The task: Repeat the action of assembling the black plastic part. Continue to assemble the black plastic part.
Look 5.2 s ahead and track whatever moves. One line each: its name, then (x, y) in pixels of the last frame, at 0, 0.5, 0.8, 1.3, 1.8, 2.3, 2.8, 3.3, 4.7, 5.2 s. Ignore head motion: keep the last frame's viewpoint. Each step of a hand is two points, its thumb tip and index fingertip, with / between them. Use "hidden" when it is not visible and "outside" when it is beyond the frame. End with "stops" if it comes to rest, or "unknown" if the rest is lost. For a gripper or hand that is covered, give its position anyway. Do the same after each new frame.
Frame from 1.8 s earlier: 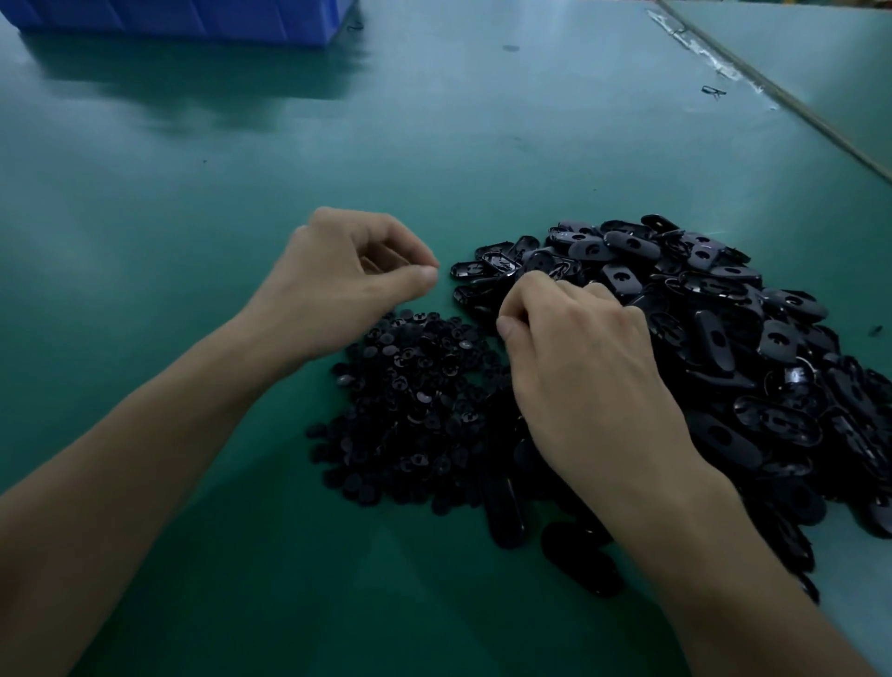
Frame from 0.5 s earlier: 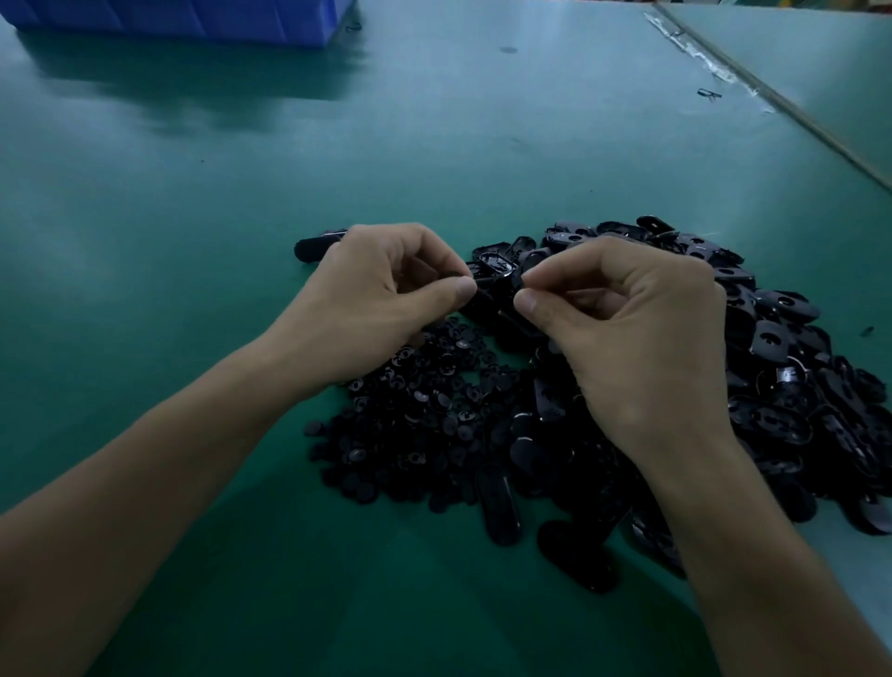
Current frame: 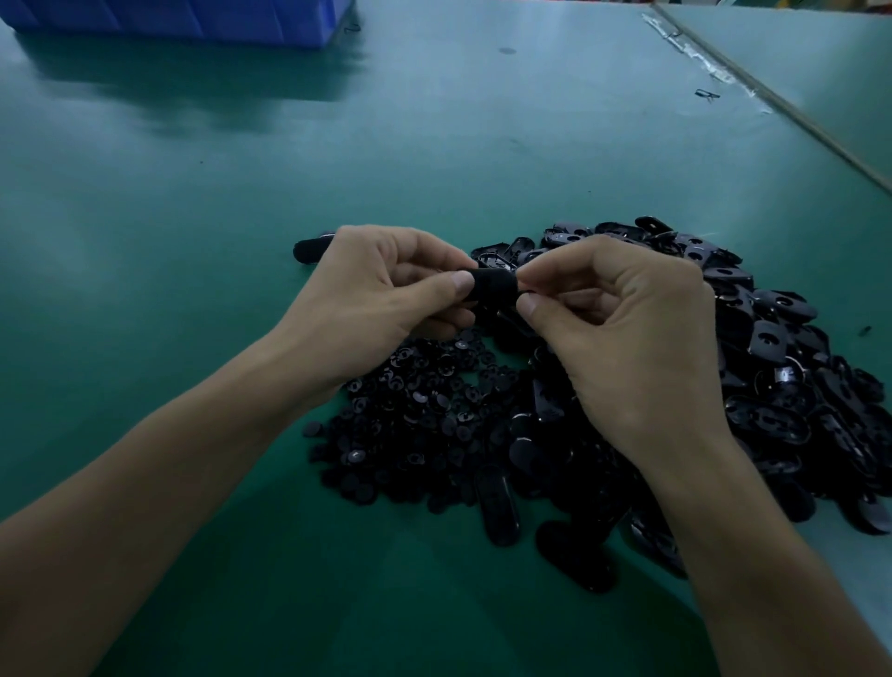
black oval plastic shell: (491, 286) (491, 289) (487, 285) (500, 289) (502, 300) (502, 292) (500, 278) (500, 271) (493, 280) (495, 272)
left hand: (464, 284)/(473, 279) (464, 295)/(484, 281) (466, 301)/(484, 280) (489, 304)/(505, 283) (492, 313)/(518, 291) (494, 304)/(518, 278) (490, 283)/(514, 266) (490, 281)/(514, 253) (491, 292)/(510, 273) (491, 293)/(503, 266)
right hand: (514, 293)/(512, 273) (517, 297)/(508, 269) (513, 294)/(505, 285) (511, 295)/(533, 286) (509, 311)/(552, 306) (514, 298)/(557, 305) (509, 286)/(558, 305) (510, 283)/(555, 308) (507, 291)/(556, 308) (523, 271)/(569, 319)

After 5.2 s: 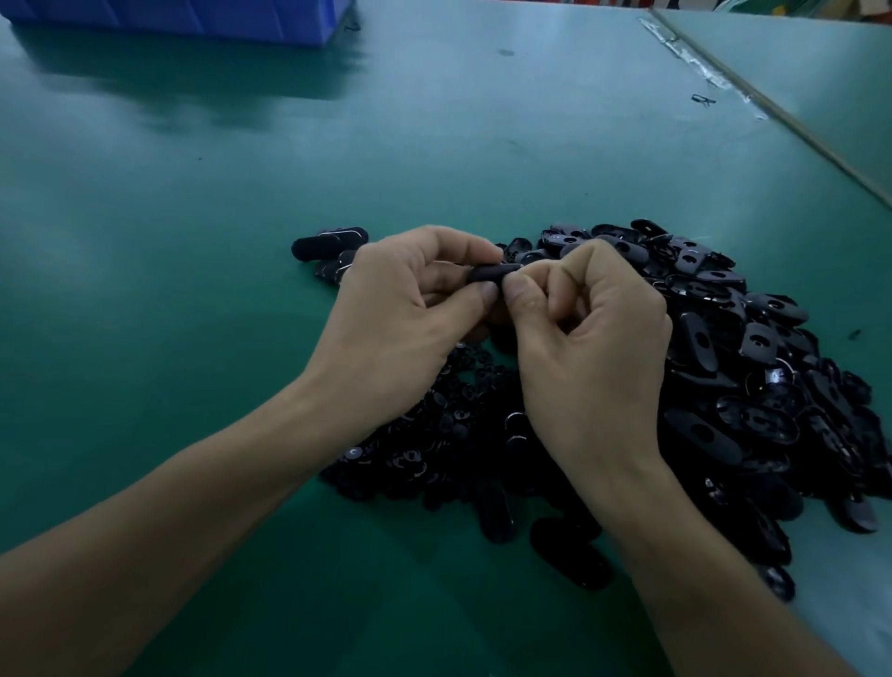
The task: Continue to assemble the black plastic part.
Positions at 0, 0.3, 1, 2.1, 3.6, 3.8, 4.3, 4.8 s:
black oval plastic shell: (493, 272) (491, 278) (460, 271) (487, 289) (352, 254) (352, 253) hidden hidden
left hand: (488, 292)/(501, 266) (490, 297)/(504, 271) (470, 276)/(492, 253) (493, 300)/(504, 288) (360, 241)/(348, 243) (358, 243)/(345, 230) (407, 254)/(405, 256) (481, 300)/(477, 286)
right hand: (521, 272)/(565, 319) (510, 279)/(566, 319) (486, 307)/(512, 329) (505, 300)/(503, 303) (509, 316)/(514, 292) (509, 315)/(517, 299) (515, 308)/(531, 289) (524, 259)/(522, 264)

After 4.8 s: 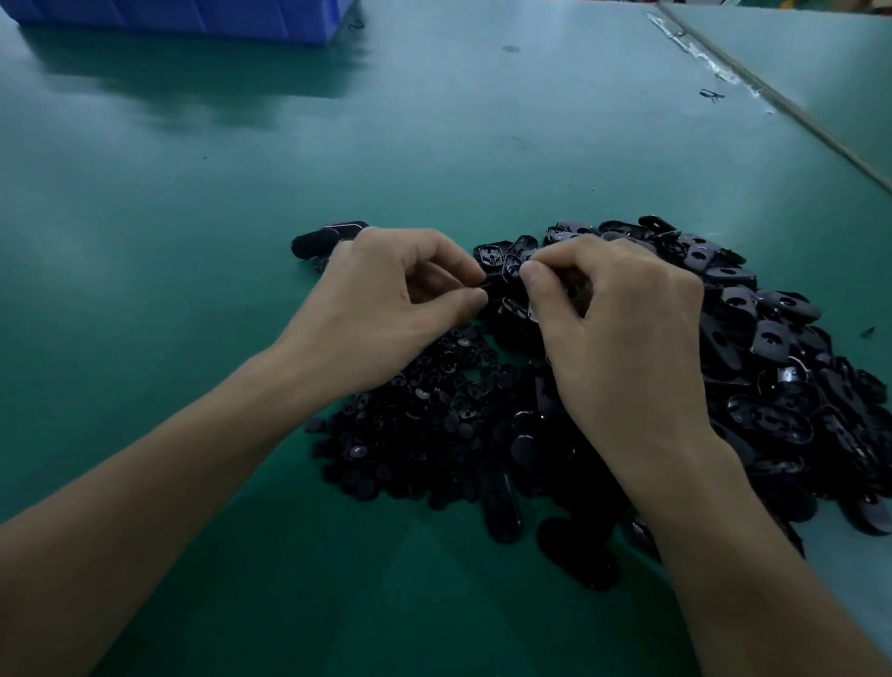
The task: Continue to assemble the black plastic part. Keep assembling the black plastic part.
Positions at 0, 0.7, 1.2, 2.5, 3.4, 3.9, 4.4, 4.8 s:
black oval plastic shell: (521, 272) (492, 267) (480, 261) (463, 277) (464, 277) (487, 291) (494, 286) (500, 290)
left hand: (486, 299)/(482, 284) (483, 267)/(490, 247) (477, 275)/(490, 224) (452, 275)/(466, 254) (455, 282)/(467, 262) (484, 302)/(498, 282) (489, 301)/(502, 278) (496, 305)/(515, 275)
right hand: (530, 257)/(528, 262) (505, 277)/(510, 267) (501, 296)/(490, 283) (480, 321)/(488, 325) (504, 298)/(479, 271) (512, 290)/(501, 278) (510, 292)/(516, 274) (512, 299)/(564, 295)

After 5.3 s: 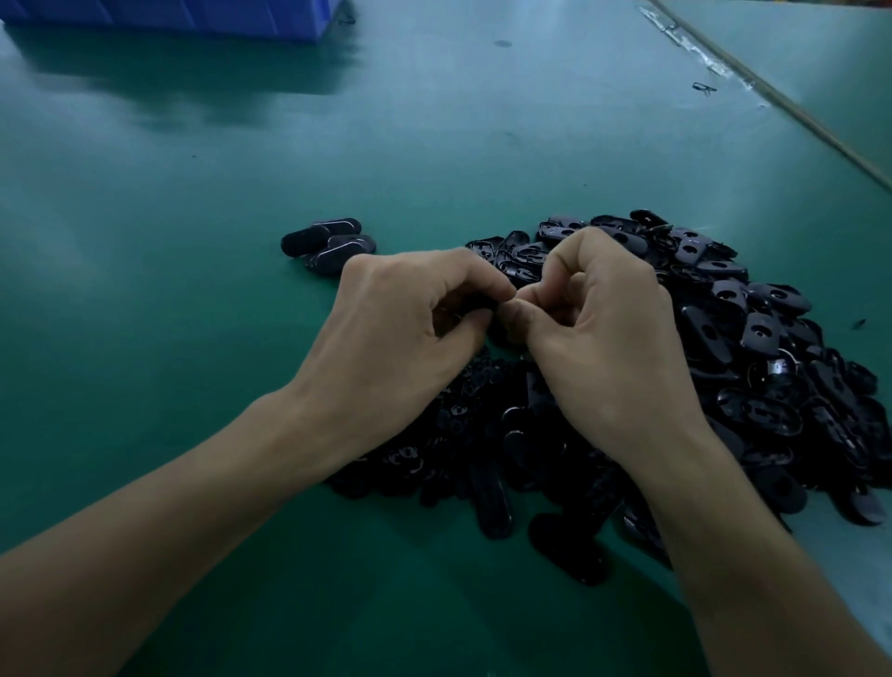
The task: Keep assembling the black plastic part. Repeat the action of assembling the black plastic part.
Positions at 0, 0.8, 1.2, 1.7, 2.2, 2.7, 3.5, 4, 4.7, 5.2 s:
black oval plastic shell: (488, 303) (486, 307) (471, 290) (494, 274) (496, 279) (497, 278) (463, 282) (484, 275) (483, 287) (479, 294)
left hand: (479, 309)/(509, 286) (486, 318)/(508, 295) (481, 302)/(494, 274) (495, 291)/(497, 260) (486, 296)/(493, 273) (491, 303)/(500, 274) (465, 290)/(482, 270) (481, 299)/(480, 259) (484, 309)/(488, 279) (480, 311)/(483, 289)
right hand: (501, 306)/(546, 301) (503, 306)/(554, 288) (494, 284)/(537, 306) (512, 270)/(561, 281) (512, 278)/(561, 287) (507, 277)/(556, 296) (495, 306)/(514, 328) (499, 286)/(486, 261) (493, 297)/(495, 282) (495, 302)/(485, 285)

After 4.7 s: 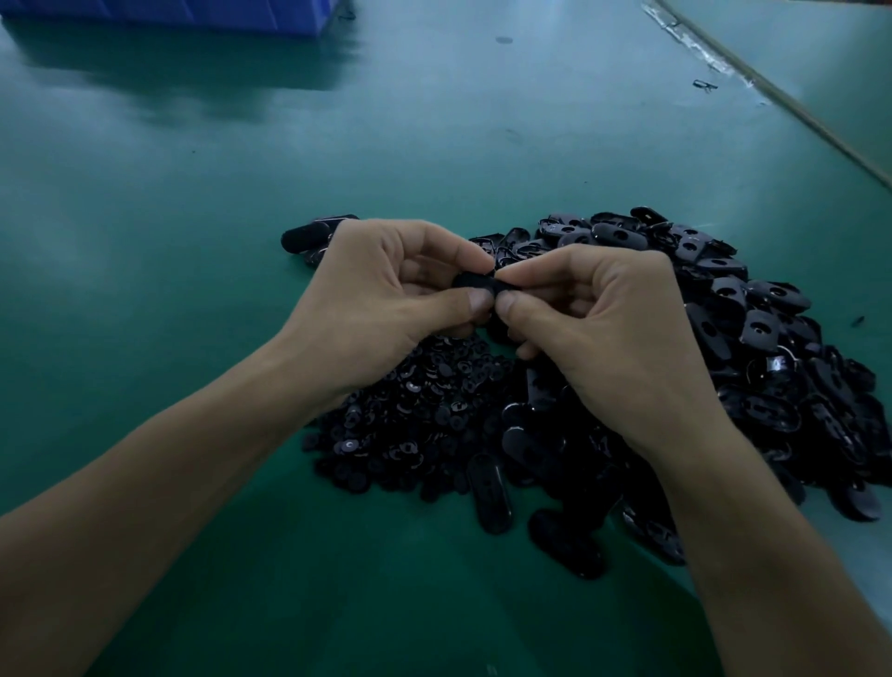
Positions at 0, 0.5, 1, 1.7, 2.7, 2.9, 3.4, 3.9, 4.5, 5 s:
black oval plastic shell: (484, 283) (479, 291) (354, 239) (332, 247) hidden hidden hidden hidden hidden hidden
black oval plastic shell: hidden hidden hidden (537, 310) (500, 264) (489, 258) (443, 229) (455, 229) (456, 248) (479, 261)
left hand: (485, 306)/(489, 276) (481, 308)/(484, 286) (368, 236)/(352, 222) (362, 233)/(348, 229) (474, 256)/(481, 252) (483, 266)/(481, 245) (442, 223)/(453, 218) (448, 238)/(463, 213) (448, 257)/(459, 234) (462, 271)/(468, 241)
right hand: (494, 294)/(496, 279) (496, 299)/(485, 282) (538, 274)/(540, 235) (507, 310)/(518, 308) (503, 270)/(499, 252) (513, 264)/(508, 251) (464, 322)/(460, 314) (434, 362)/(438, 351) (482, 312)/(456, 289) (509, 271)/(518, 258)

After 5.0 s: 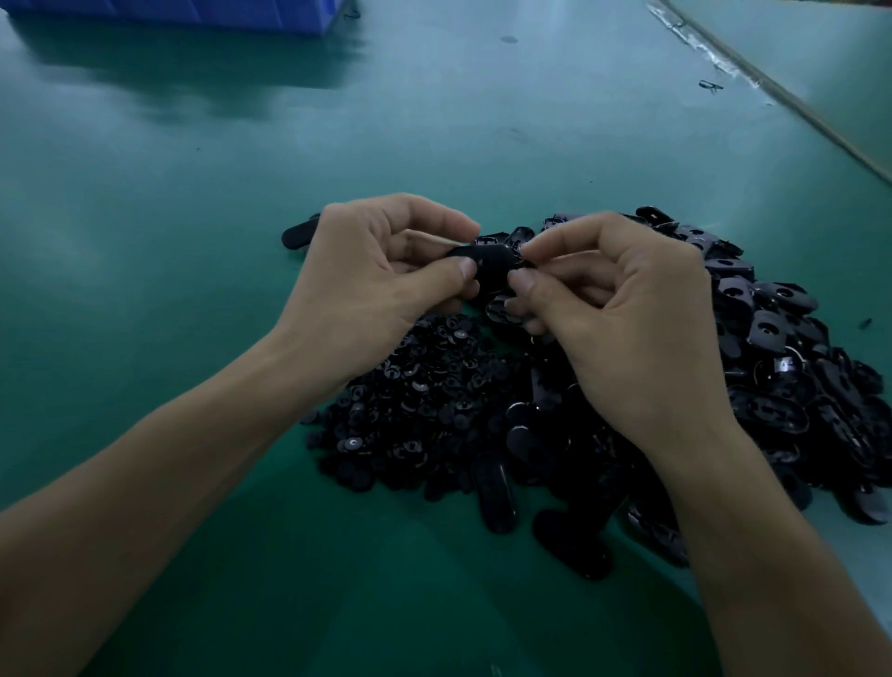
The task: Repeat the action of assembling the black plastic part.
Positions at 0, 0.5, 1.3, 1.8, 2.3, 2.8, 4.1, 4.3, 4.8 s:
black oval plastic shell: (486, 261) (493, 266) (495, 273) (481, 281) (487, 269) (489, 278) (372, 251) (374, 252) hidden
black oval plastic shell: hidden hidden hidden hidden hidden hidden (525, 312) (527, 316) (497, 287)
left hand: (469, 271)/(475, 241) (483, 283)/(496, 252) (496, 289)/(515, 257) (488, 291)/(504, 264) (496, 289)/(510, 257) (491, 299)/(505, 268) (382, 244)/(376, 235) (374, 243)/(368, 236) (455, 234)/(456, 253)
right hand: (516, 272)/(526, 258) (508, 266)/(507, 256) (511, 275)/(512, 271) (504, 297)/(505, 288) (507, 283)/(492, 253) (501, 292)/(499, 274) (507, 320)/(522, 275) (512, 318)/(516, 299) (486, 298)/(497, 275)

